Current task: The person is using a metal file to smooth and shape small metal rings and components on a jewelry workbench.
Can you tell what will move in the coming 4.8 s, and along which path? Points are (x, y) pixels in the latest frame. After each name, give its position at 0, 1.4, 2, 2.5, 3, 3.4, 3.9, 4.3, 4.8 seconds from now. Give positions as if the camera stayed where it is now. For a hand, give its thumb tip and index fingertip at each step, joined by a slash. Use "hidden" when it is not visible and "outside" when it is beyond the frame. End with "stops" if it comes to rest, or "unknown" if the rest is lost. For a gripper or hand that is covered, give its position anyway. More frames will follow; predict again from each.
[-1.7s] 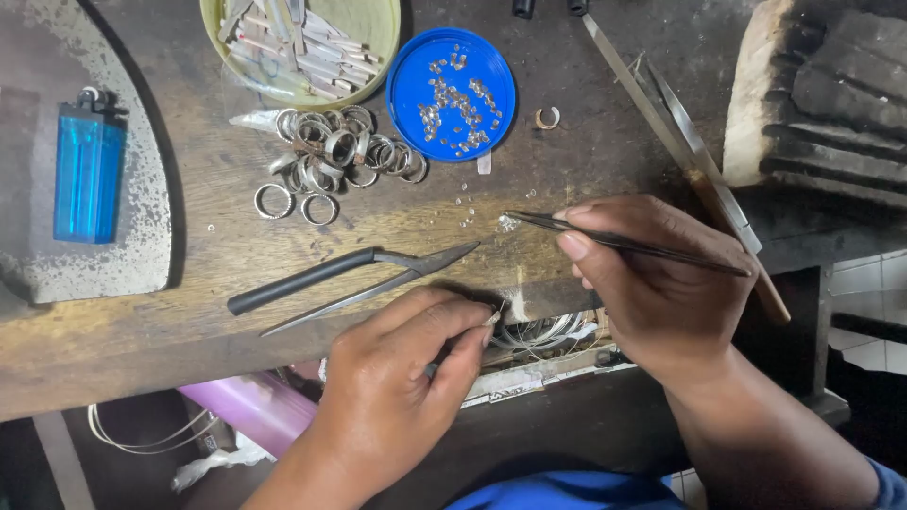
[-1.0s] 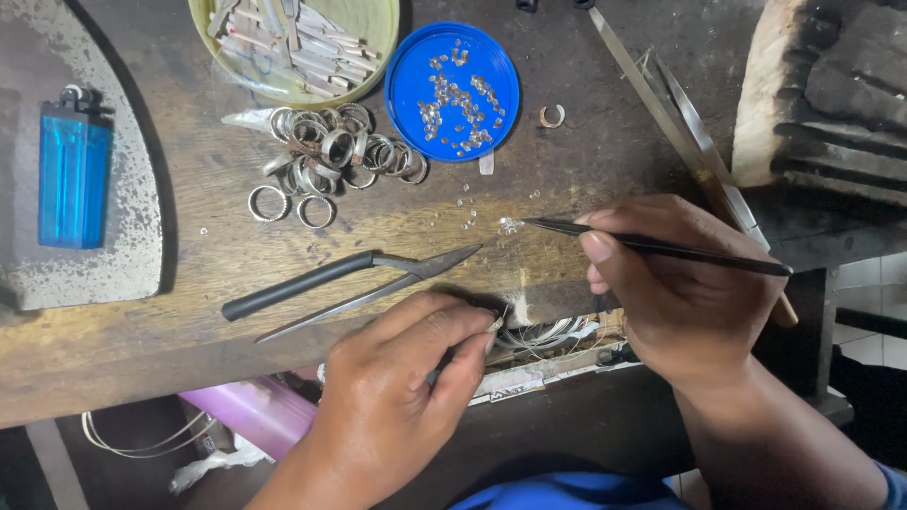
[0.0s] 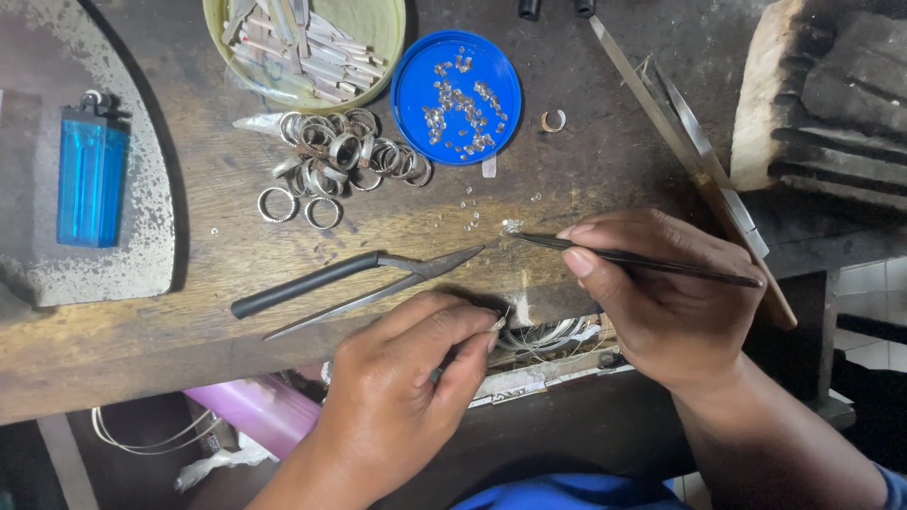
black tweezers: (638, 259) (668, 354) (609, 385) (884, 288) (842, 214) (682, 235) (637, 233) (637, 214) (653, 218)
open silver ring: (499, 323) (500, 316) (533, 357) (760, 304) (751, 247) (625, 202) (608, 198) stops
left hand: (484, 330)/(491, 325) (505, 354)/(506, 340) (539, 387)/(541, 374) (571, 446)/(493, 473) (591, 424)/(627, 374) (581, 429)/(608, 416) (570, 433)/(591, 410) (582, 441)/(593, 417) (606, 447)/(591, 437)
right hand: (573, 241)/(575, 241) (627, 365)/(585, 340) (580, 375)/(566, 371) (814, 325)/(768, 324) (789, 251)/(759, 258) (668, 210)/(663, 208) (651, 215)/(633, 204) (624, 214)/(634, 183) (631, 208)/(633, 192)

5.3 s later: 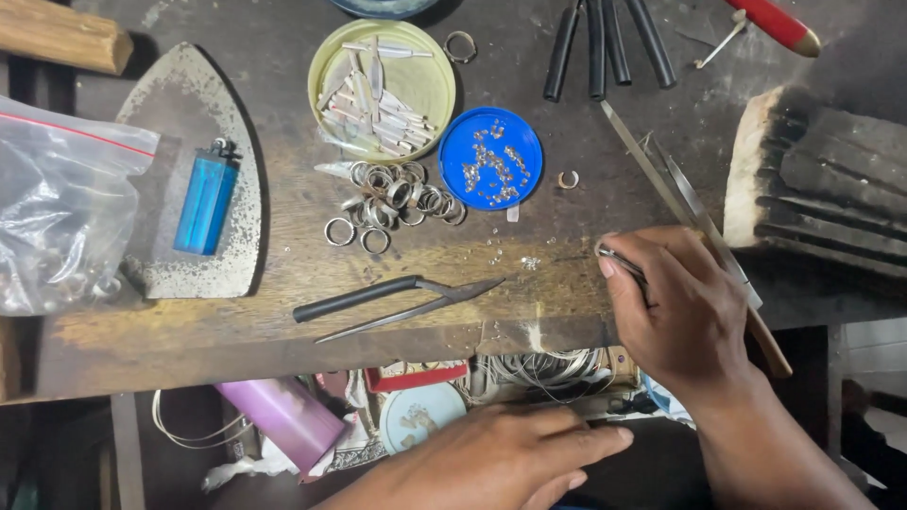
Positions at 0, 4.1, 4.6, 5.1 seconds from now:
black tweezers: (631, 269) (655, 268) stops
left hand: (577, 480)/(620, 439) outside (409, 156)/(381, 125) (536, 297)/(501, 250)
right hand: (617, 259)/(613, 245) (665, 260)/(624, 238) (672, 259)/(631, 237) (665, 257)/(634, 238)

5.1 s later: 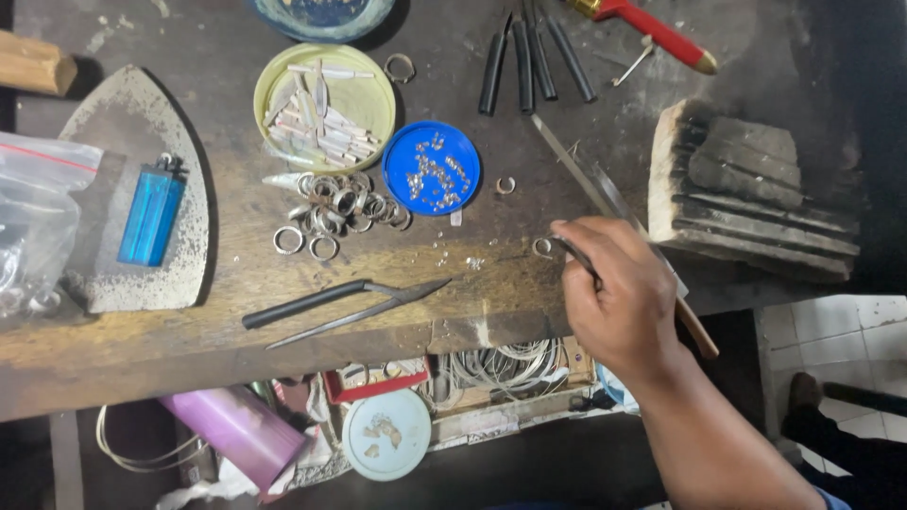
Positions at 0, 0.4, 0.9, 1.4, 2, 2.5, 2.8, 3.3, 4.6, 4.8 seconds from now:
black tweezers: (578, 256) (627, 297) (529, 259) (522, 268) (539, 288) (542, 294) (552, 282) (542, 285) (566, 262) (559, 266)
black-handled needle-nose pliers: (359, 302) (369, 291) (346, 296) (370, 331) (398, 357) (408, 347) (404, 340) (407, 338) (422, 347) (432, 350)
left hand: (423, 262)/(390, 222) (387, 314)/(369, 291) (349, 318)/(336, 302) (403, 351)/(395, 366) (439, 369)/(439, 367) (436, 363)/(424, 390) (432, 360)/(426, 374) (433, 356)/(421, 387) (442, 365)/(432, 393) (446, 366)/(413, 404)
right hand: (583, 245)/(554, 229) (605, 296)/(583, 249) (508, 261)/(505, 251) (502, 264)/(501, 254) (518, 278)/(518, 273) (523, 294)/(524, 281) (532, 283)/(526, 278) (522, 285)/(522, 278) (565, 267)/(551, 256) (562, 267)/(547, 260)

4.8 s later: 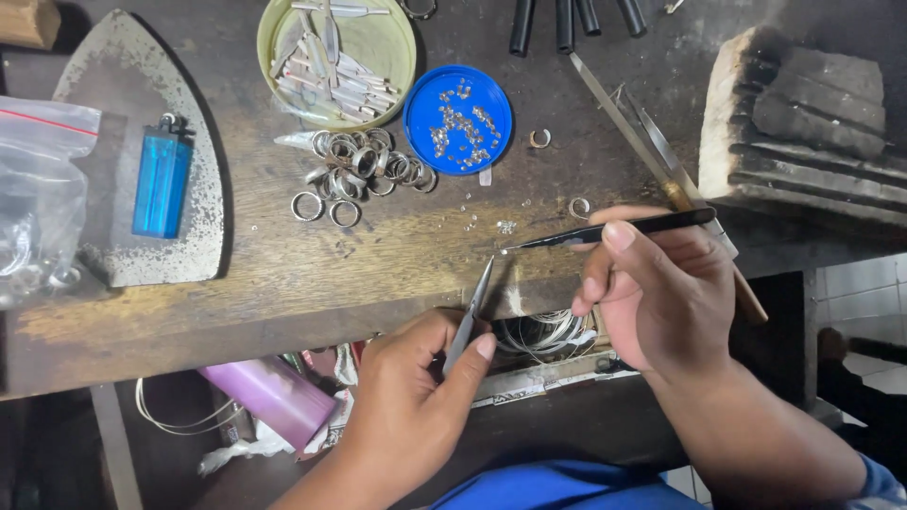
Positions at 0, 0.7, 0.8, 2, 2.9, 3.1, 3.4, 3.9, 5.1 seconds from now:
black tweezers: (609, 231) (608, 237) (607, 237) (602, 276) (587, 287) (586, 287) (587, 288) (617, 284) (611, 295)
black-handled needle-nose pliers: (468, 323) (469, 321) (468, 320) (492, 347) (495, 347) (495, 347) (495, 346) (490, 351) (498, 365)
tiny silver component: (503, 251) (497, 256) (497, 256) (530, 292) (538, 288) (537, 288) (537, 288) (538, 297) (551, 321)
left hand: (483, 339)/(449, 378) (483, 334)/(448, 374) (480, 333)/(445, 375) (497, 362)/(462, 394) (498, 353)/(473, 384) (497, 352)/(474, 381) (495, 352)/(474, 379) (497, 362)/(458, 397) (493, 380)/(481, 404)
right hand: (613, 233)/(596, 225) (605, 236)/(587, 232) (607, 236)/(588, 230) (556, 285)/(546, 284) (546, 286)/(540, 301) (546, 286)/(542, 302) (544, 287)/(538, 300) (567, 294)/(549, 278) (549, 329)/(544, 318)

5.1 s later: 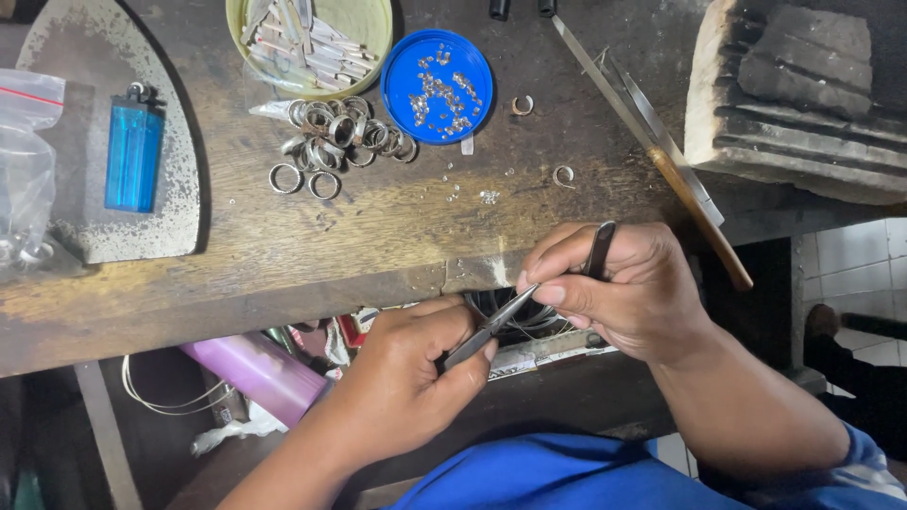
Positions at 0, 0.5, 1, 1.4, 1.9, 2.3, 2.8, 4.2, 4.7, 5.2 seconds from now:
black tweezers: (597, 258) (594, 255) (567, 270) (559, 269) (424, 377) (271, 459) (808, 84) (784, 114) stops
black-handled needle-nose pliers: (485, 331) (484, 327) (493, 321) (483, 308) (391, 263) (407, 261) (420, 252) (478, 320) (498, 360) (507, 366)
wooden-handled metal file: (652, 150) (652, 150) (652, 150) (652, 150) (652, 150) (652, 150) (652, 150) (595, 257) (541, 218) (569, 212)
tiny silver component: (537, 286) (534, 278) (535, 270) (520, 258) hidden hidden hidden hidden (539, 339) (548, 345)
left hand: (480, 347)/(468, 370) (487, 341)/(451, 370) (504, 329)/(480, 359) (499, 323)/(492, 317) (437, 278)/(424, 302) (450, 276)/(436, 307) (454, 267)/(439, 308) (493, 331)/(483, 348) (511, 372)/(486, 386) (522, 384)/(500, 387)
right hand: (536, 294)/(531, 283) (533, 298)/(525, 272) (514, 308)/(508, 293) (510, 292)/(510, 290) (427, 463)/(431, 458) outside (833, 152)/(848, 79) (601, 361)/(589, 335) (541, 348)/(536, 332) (545, 347)/(545, 339)

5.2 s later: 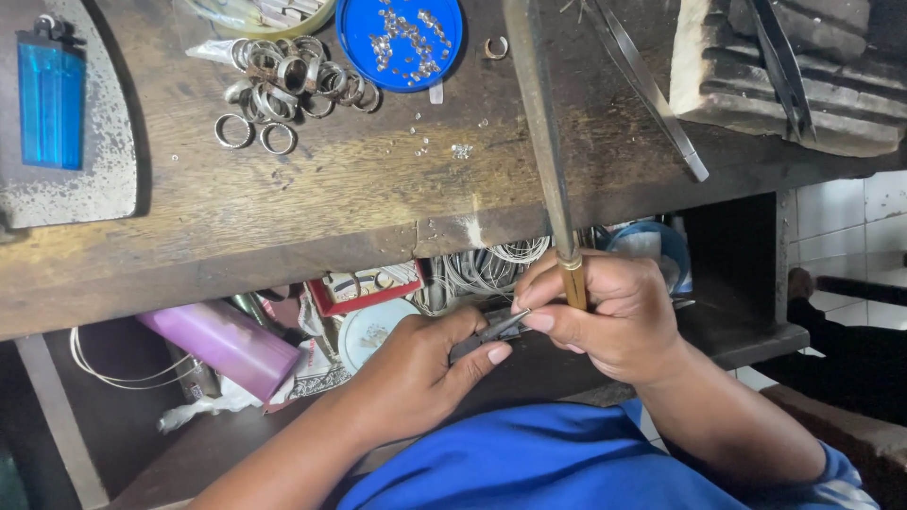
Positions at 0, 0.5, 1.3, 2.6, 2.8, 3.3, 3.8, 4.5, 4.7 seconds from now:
black-handled needle-nose pliers: (486, 334) (486, 331) (484, 328) (462, 291) stops
wooden-handled metal file: (550, 170) (555, 166) (552, 164) (549, 319) (548, 326) (513, 293) (513, 290) (526, 312) (502, 272)
tiny silver component: (529, 312) (530, 304) (528, 301) (481, 245) (481, 243) (483, 242) stops
left hand: (501, 352)/(479, 356) (499, 342)/(489, 343) (496, 340)/(490, 337) (477, 298)/(468, 321) (479, 298)/(468, 330) (477, 295)/(466, 323) (473, 296)/(470, 313) stops
right hand: (525, 313)/(524, 305) (524, 309)/(525, 300) (524, 306)/(524, 295) (584, 368)/(562, 310) (581, 375)/(557, 322) (549, 357)/(532, 303) (546, 351)/(531, 298) (561, 365)/(543, 315) (538, 335)/(526, 287)

